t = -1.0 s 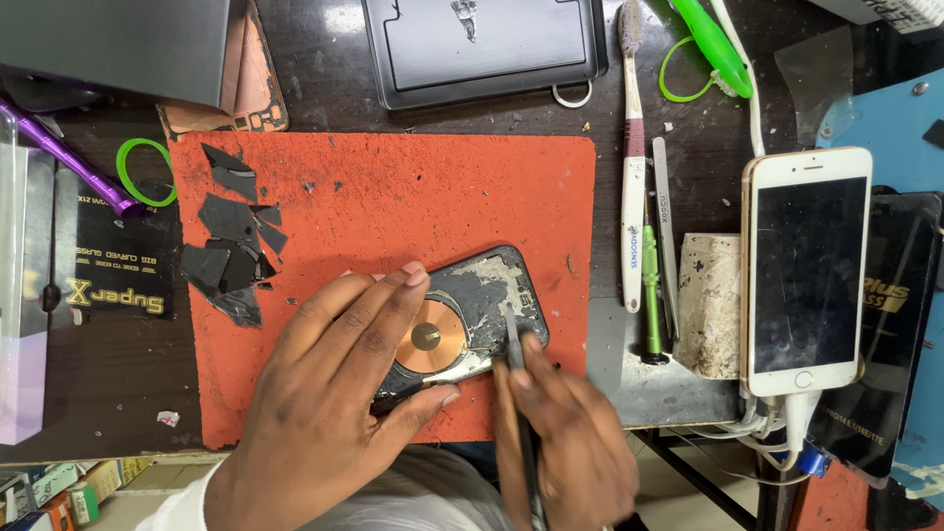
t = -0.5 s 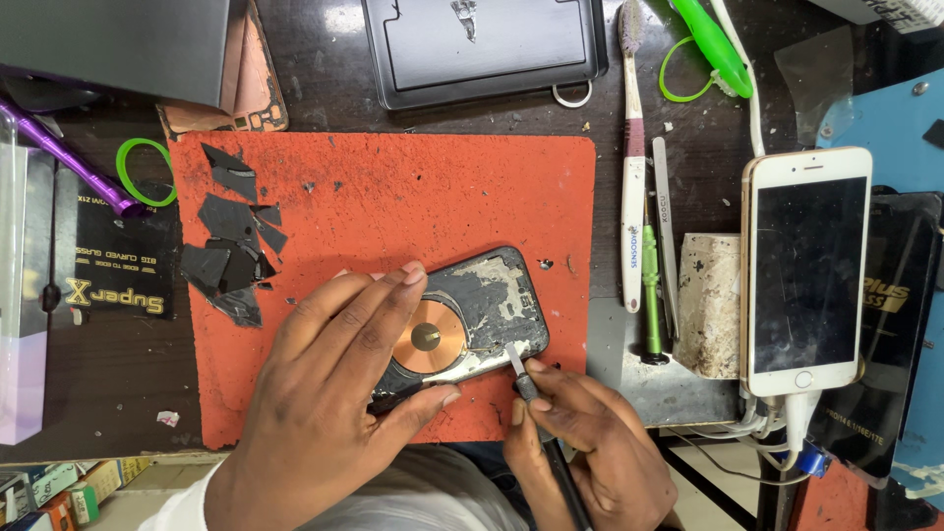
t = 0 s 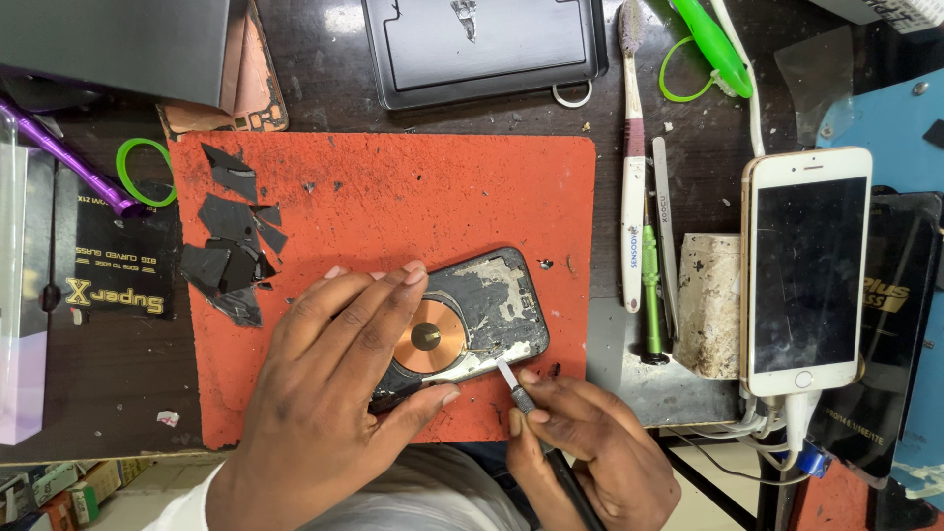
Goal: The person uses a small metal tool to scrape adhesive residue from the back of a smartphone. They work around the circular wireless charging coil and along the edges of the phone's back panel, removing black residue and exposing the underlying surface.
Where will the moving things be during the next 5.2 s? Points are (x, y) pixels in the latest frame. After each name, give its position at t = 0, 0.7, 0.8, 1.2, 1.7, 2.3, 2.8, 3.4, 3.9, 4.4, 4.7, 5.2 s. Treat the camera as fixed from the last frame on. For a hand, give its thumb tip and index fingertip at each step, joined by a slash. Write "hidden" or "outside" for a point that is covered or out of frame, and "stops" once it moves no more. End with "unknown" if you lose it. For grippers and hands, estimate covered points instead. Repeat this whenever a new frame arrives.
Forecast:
black-handled metal scraper knife: (549, 447) (534, 435) (540, 441) (530, 448) (509, 457) (506, 451) (510, 446) (493, 445) (485, 438) (494, 431) (504, 421) (522, 430)
left hand: (454, 396)/(409, 271) (453, 393)/(410, 268) (452, 395)/(411, 268) (437, 428)/(374, 287) (410, 412)/(358, 294) (412, 413)/(357, 290) (413, 416)/(360, 302) (416, 414)/(381, 309) (418, 418)/(385, 308) (423, 421)/(382, 311) (443, 463)/(411, 334) (450, 473)/(405, 313)
right hand: (511, 414)/(541, 416) (499, 398)/(530, 407) (494, 405)/(525, 411) (494, 425)/(525, 416) (487, 426)/(512, 432) (483, 419)/(509, 427) (481, 415)/(511, 417) (467, 419)/(494, 423) (465, 411)/(491, 414) (469, 400)/(498, 405) (473, 400)/(504, 398) (491, 389)/(525, 403)

